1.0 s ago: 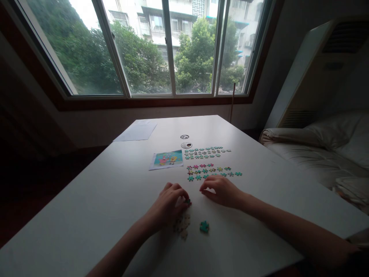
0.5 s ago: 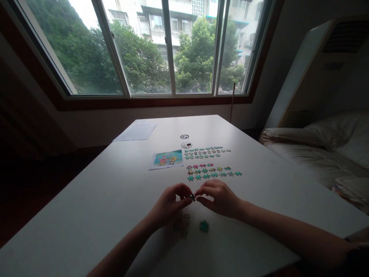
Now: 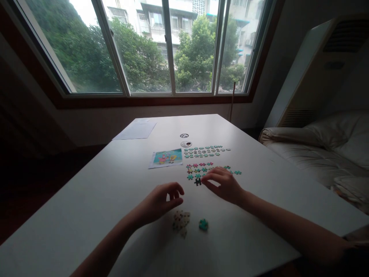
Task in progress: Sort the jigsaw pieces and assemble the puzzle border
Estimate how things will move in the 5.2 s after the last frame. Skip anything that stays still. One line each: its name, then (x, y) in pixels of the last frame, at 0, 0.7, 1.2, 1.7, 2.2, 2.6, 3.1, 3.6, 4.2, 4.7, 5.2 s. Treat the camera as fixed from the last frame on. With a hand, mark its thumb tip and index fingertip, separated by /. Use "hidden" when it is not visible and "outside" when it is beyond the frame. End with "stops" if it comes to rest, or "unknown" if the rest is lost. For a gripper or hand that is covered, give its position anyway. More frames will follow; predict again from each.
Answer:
purple-pink jigsaw piece: (198, 182) (219, 160) (217, 163) stops
blue-pink jigsaw piece: hidden hidden hidden hidden (193, 193) (195, 193) (196, 191) (196, 186) (208, 169) (219, 161) (223, 164)
green and pink jigsaw piece: hidden hidden hidden hidden hidden hidden hidden hidden hidden (190, 201) (189, 191)
left hand: (184, 199)/(183, 197) (182, 212)/(179, 212) (180, 208)/(181, 209) (183, 217)/(184, 210) (192, 196)/(196, 195) (192, 195)/(198, 192) (191, 193)/(196, 192) (190, 194)/(194, 187) (186, 207)/(192, 205) (186, 201)/(189, 203) (186, 190)/(185, 194)
right hand: (204, 182)/(203, 183) (222, 160)/(221, 161) (220, 161)/(219, 162) (210, 175)/(209, 176) (201, 195)/(199, 195) (197, 199)/(198, 196) (197, 192)/(198, 193) (201, 186)/(201, 187) (214, 171)/(211, 170) (223, 161)/(222, 162) (225, 164)/(226, 164)

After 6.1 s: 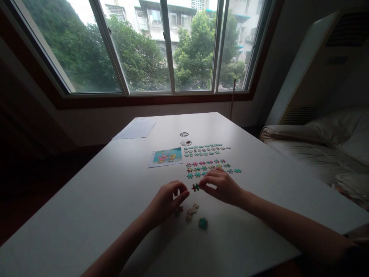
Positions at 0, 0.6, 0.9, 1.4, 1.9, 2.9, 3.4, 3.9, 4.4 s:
green and pink jigsaw piece: (196, 187) (209, 165) (223, 159) (229, 162) stops
red and teal jigsaw piece: (179, 211) (180, 204) (179, 201) (179, 201) (188, 191) (206, 171) (208, 166) (235, 159) (235, 161)
dark multicoloured jigsaw piece: (189, 216) (189, 216) (189, 216) (189, 216) (189, 216) (189, 216) (189, 209) (186, 204) (183, 205)
left hand: (188, 192)/(185, 197) (177, 207)/(176, 207) (175, 200)/(178, 200) (176, 201)/(177, 201) (183, 194)/(184, 194) (190, 207)/(188, 204) (190, 215)/(193, 209) (185, 204)/(190, 204) (185, 211)/(187, 203)
right hand: (201, 186)/(202, 187) (213, 168)/(212, 167) (227, 159)/(226, 159) (233, 161)/(232, 162) (209, 179)/(208, 180) (211, 172)/(210, 172) (215, 167)/(213, 167) (238, 159)/(238, 160) (238, 162)/(239, 162)

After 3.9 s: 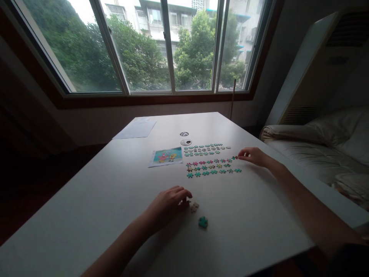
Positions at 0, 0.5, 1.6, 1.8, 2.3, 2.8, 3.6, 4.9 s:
dark multicoloured jigsaw piece: (186, 202) (184, 202) (184, 204) (186, 204) (196, 195) (194, 191) (206, 166) (242, 159)
green and yellow jigsaw edge piece: (194, 207) (194, 207) (194, 207) (194, 207) (194, 207) (194, 207) (194, 206) (190, 188)
left hand: (186, 202)/(191, 201) (185, 208)/(188, 201) (178, 204)/(182, 203) (179, 203)/(182, 203) (191, 197)/(192, 196) (192, 194)/(191, 193) (194, 214)/(198, 208) (186, 187)/(184, 194)
right hand: (238, 158)/(238, 158) (239, 160)/(239, 160) (215, 173)/(213, 172) (202, 191)/(200, 190) (199, 195)/(198, 194) (199, 193)/(199, 192) (211, 168)/(210, 167) (242, 156)/(241, 156)

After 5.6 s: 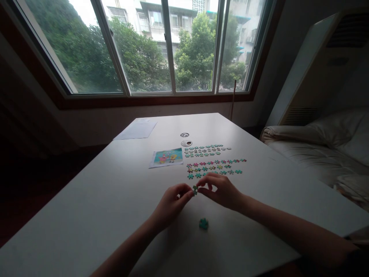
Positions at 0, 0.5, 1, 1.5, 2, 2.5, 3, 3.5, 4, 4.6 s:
green and yellow jigsaw edge piece: (195, 189) (196, 190) (195, 192) (203, 175) (211, 161) (222, 152) stops
teal jigsaw edge piece: (204, 223) (204, 223) (204, 223) (204, 223) (203, 226) (198, 208) (194, 191) (192, 189) (198, 179) (208, 168)
left hand: (194, 192)/(193, 198) (195, 193)/(194, 197) (193, 193)/(192, 197) (196, 205)/(197, 202) (203, 238)/(208, 230) (198, 217)/(203, 221) (194, 190)/(195, 189) (192, 189)/(191, 187) (192, 190)/(190, 183) (196, 228)/(202, 223)
right hand: (200, 191)/(198, 186) (200, 196)/(200, 188) (200, 196)/(197, 189) (207, 181)/(204, 174) (215, 167)/(214, 161) (222, 155)/(220, 151) (224, 155)/(222, 152) (197, 197)/(197, 187) (204, 185)/(203, 179) (212, 173)/(211, 169)

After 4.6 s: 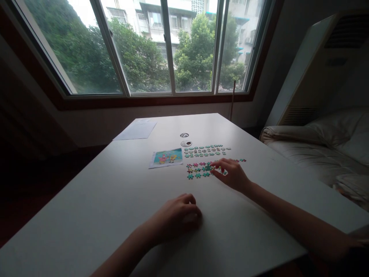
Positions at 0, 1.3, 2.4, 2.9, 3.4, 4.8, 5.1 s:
teal jigsaw edge piece: (208, 166) (225, 143) stops
teal jigsaw piece: hidden (197, 208) (198, 206) (199, 198) (199, 193) (218, 163) (232, 162)
left hand: (197, 226)/(203, 222) (194, 210)/(200, 208) (196, 211)/(203, 199) (197, 198)/(197, 202) (196, 192)/(195, 198) (197, 217)/(200, 212) (197, 216)/(201, 213)
right hand: (212, 172)/(211, 167) (226, 144)/(227, 143) (215, 154)/(214, 154) (203, 197)/(203, 195) (205, 194)/(204, 194) (224, 164)/(222, 164) (237, 162)/(236, 163)

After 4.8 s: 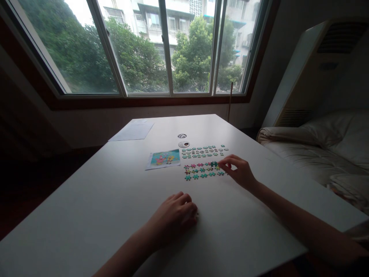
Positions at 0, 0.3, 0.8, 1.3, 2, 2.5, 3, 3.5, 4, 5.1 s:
teal jigsaw piece: (214, 164) (229, 163) (235, 167) stops
green jigsaw piece: (197, 215) (197, 214) (196, 203) (195, 192) (198, 193) (195, 191) (197, 195) (210, 172) (218, 164) (241, 166)
left hand: (194, 220)/(197, 215) (194, 219)/(198, 215) (193, 213)/(195, 216) (194, 191)/(193, 196) (197, 191)/(194, 197) (195, 191)/(192, 197) (198, 193)/(194, 198) (191, 194)/(188, 198) (184, 199)/(187, 203) (177, 195)/(179, 198)
right hand: (221, 166)/(219, 165) (234, 163)/(233, 164) (239, 167)/(239, 167) (214, 179)/(213, 179) (204, 193)/(203, 193) (206, 191)/(205, 190) (204, 196)/(203, 194) (216, 175)/(214, 175) (224, 166)/(222, 165) (244, 168)/(244, 167)

